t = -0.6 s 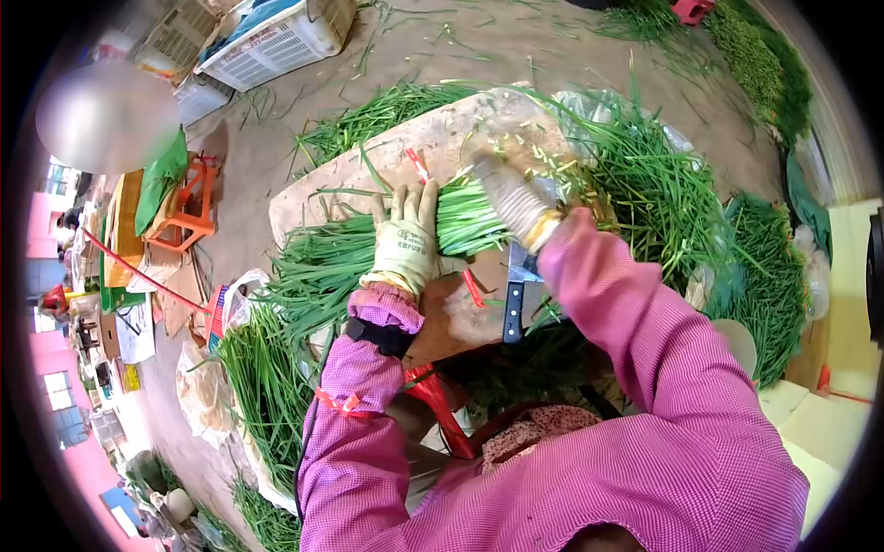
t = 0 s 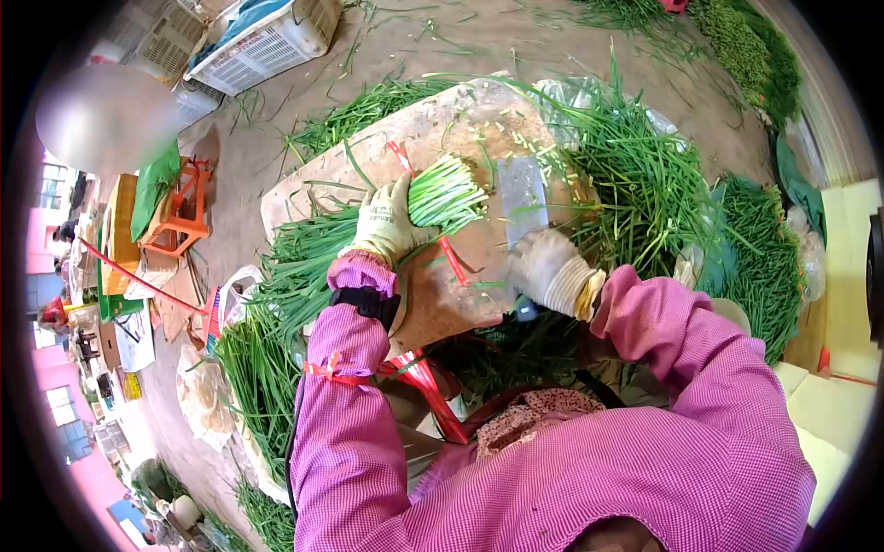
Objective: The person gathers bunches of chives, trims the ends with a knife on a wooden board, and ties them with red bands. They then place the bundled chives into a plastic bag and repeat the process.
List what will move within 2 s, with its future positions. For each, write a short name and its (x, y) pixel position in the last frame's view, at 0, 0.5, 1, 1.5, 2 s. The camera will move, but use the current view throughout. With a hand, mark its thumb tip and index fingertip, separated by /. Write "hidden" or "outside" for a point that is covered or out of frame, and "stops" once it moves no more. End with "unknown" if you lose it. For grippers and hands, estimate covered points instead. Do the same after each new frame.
left hand: (435, 228)/(407, 168) (437, 228)/(410, 169) (435, 240)/(399, 159) (417, 237)/(388, 181) (477, 410)/(468, 382)
right hand: (520, 272)/(522, 259) (499, 182)/(506, 189) (634, 209)/(660, 175) (650, 248)/(649, 228) (635, 232)/(642, 227)

